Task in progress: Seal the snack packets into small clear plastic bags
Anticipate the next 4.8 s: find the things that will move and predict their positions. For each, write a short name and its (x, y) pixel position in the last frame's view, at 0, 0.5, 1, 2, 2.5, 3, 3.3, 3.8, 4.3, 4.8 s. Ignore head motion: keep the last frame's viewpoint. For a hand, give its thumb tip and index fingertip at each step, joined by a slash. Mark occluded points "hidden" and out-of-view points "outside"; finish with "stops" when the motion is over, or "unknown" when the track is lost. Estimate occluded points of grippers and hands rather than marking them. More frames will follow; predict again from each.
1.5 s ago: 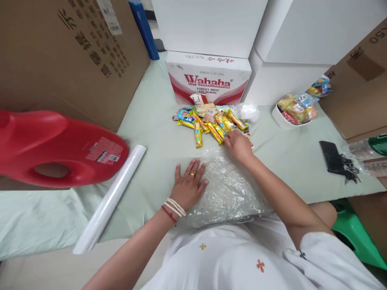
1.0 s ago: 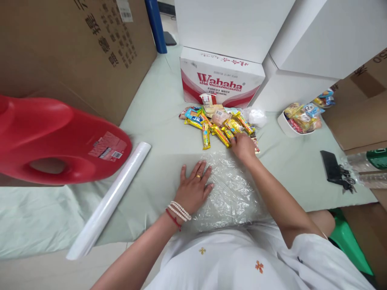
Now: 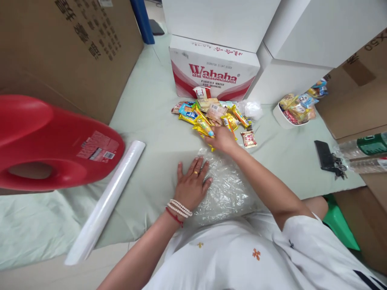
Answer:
clear plastic bag: (223, 187) (225, 186) (223, 184) (225, 173) (219, 168) (226, 166) (228, 168) (225, 172) stops
bunch of yellow snack bars: (207, 133) (223, 173) (222, 178) (229, 175) (229, 175) (232, 173) (233, 173) (224, 172) stops
left hand: (210, 177)/(210, 162) (209, 177)/(208, 160) (206, 177)/(206, 159) (204, 199)/(206, 199) (181, 166)/(184, 162) (225, 178)/(230, 170) (225, 177)/(229, 171) (222, 177)/(221, 180) (202, 158)/(197, 154) (205, 177)/(201, 177)
right hand: (208, 138)/(212, 136) (229, 181)/(224, 170) (230, 180)/(221, 170) (252, 179)/(245, 181) (241, 163)/(240, 166) (228, 149)/(226, 147) (223, 147)/(222, 147) (234, 181)/(225, 179) (232, 185)/(220, 180) (240, 192)/(228, 181)

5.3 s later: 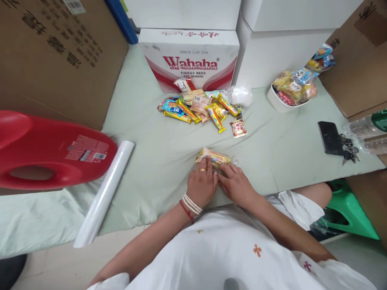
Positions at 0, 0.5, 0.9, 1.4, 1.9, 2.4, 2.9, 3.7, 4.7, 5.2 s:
clear plastic bag: (216, 159) (220, 160) (206, 154) (205, 154) (209, 155) (213, 155) (217, 155) (209, 153) (229, 155) (266, 111)
bunch of yellow snack bars: (215, 159) (217, 160) (206, 154) (205, 154) (209, 155) (213, 155) (217, 155) (209, 153) (229, 155) (266, 111)
left hand: (213, 171)/(210, 157) (213, 173)/(212, 156) (212, 172)/(215, 160) (203, 182)/(214, 173) (195, 164)/(199, 147) (205, 159)/(212, 153) (210, 161)/(218, 157) (204, 169)/(215, 156) (213, 159)/(214, 155) (179, 178)/(175, 171)
right hand: (220, 181)/(214, 176) (238, 167)/(238, 168) (215, 151)/(215, 154) (216, 167)/(211, 157) (220, 160)/(212, 154) (220, 162)/(214, 153) (220, 155)/(219, 148) (215, 168)/(209, 156) (238, 152)/(232, 151) (273, 109)/(273, 108)

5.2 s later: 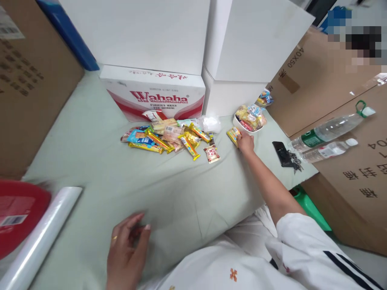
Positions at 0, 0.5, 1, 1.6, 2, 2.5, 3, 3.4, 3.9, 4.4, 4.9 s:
clear plastic bag: hidden (209, 124) (207, 169) (204, 185) (199, 187) (192, 180) (207, 173) (193, 172) (188, 177) (184, 183) (182, 207)
left hand: (149, 225)/(144, 215) (146, 230)/(147, 224) (170, 205)/(175, 202) (195, 189)/(193, 190) (186, 183)/(182, 187) (195, 187)/(189, 184) (178, 178)/(176, 181) (183, 185)/(177, 186) (178, 178)/(177, 177) (171, 178)/(175, 185) (141, 189)/(133, 191)
right hand: (239, 134)/(239, 133) (215, 122)/(218, 122) (204, 170)/(204, 168) (213, 183)/(215, 186) (220, 180)/(221, 179) (197, 183)/(199, 185) (227, 174)/(231, 175) (205, 174)/(208, 168) (199, 168)/(203, 175) (190, 180)/(192, 180) (206, 179)/(211, 180)

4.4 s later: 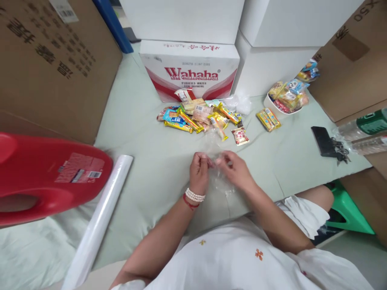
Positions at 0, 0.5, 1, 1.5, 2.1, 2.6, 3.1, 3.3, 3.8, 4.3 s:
clear plastic bag: (216, 161) (213, 183) (226, 185) (220, 187) (212, 191) (220, 187) (220, 186) (220, 188) (215, 189) (215, 186)
bunch of yellow snack bars: (218, 127) (218, 127) (218, 127) (215, 122) (185, 120) (219, 106) (226, 113) (229, 118) (208, 172) (207, 174)
left hand: (206, 154)/(208, 162) (178, 163)/(171, 164) (195, 190)/(201, 172) (197, 190)/(203, 176) stops
right hand: (223, 158)/(223, 159) (237, 159)/(241, 162) (253, 161)/(252, 162) (217, 131)/(220, 130) (192, 124)/(191, 124) (221, 117)/(223, 112) (230, 121)/(233, 112) (235, 132)/(233, 120) (219, 176)/(214, 166) (213, 182)/(207, 166)

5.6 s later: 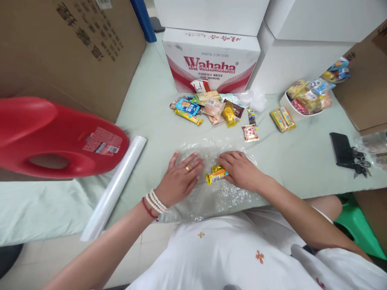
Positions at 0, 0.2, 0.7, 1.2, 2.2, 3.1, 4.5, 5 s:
clear plastic bag: (218, 179) (220, 179) (219, 177) (221, 178) (218, 174) (215, 158) (208, 166) (208, 167)
bunch of yellow snack bars: (217, 174) (226, 169) (223, 169) (226, 168) (223, 167) (223, 167) (213, 167) (216, 167)
left hand: (195, 175)/(206, 164) (197, 179)/(205, 166) (197, 178)/(205, 165) (202, 185)/(205, 165) (189, 205)/(195, 206) (205, 182)/(215, 170) unknown
right hand: (226, 174)/(219, 161) (234, 169)/(226, 159) (228, 173)/(224, 158) (233, 171)/(229, 163) (247, 199)/(244, 195) (237, 158)/(237, 161) (228, 169)/(214, 167) (226, 167)/(213, 165)

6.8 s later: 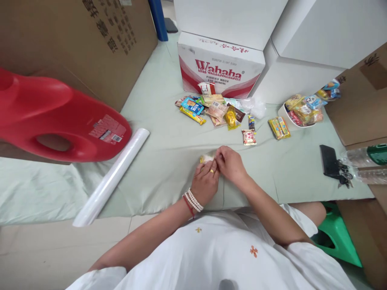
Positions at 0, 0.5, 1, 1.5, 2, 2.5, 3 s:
clear plastic bag: (207, 160) (208, 163) (209, 153) (243, 157) (267, 126) stops
bunch of yellow snack bars: (206, 160) (207, 162) (209, 153) (243, 157) (267, 126) stops
clear plastic bag: hidden hidden hidden (257, 106) (257, 106) (248, 103) (237, 132)
left hand: (215, 174)/(222, 164) (203, 170)/(202, 157) (195, 164)/(194, 150) (230, 161)/(227, 152) (224, 159)/(222, 152) (221, 152)/(222, 153) (217, 148)/(213, 151)
right hand: (221, 155)/(220, 157) (208, 169)/(208, 159) (210, 162)/(211, 153) (244, 160)/(244, 158) (269, 128)/(269, 123) (255, 107)/(250, 102) (239, 131)/(241, 136)

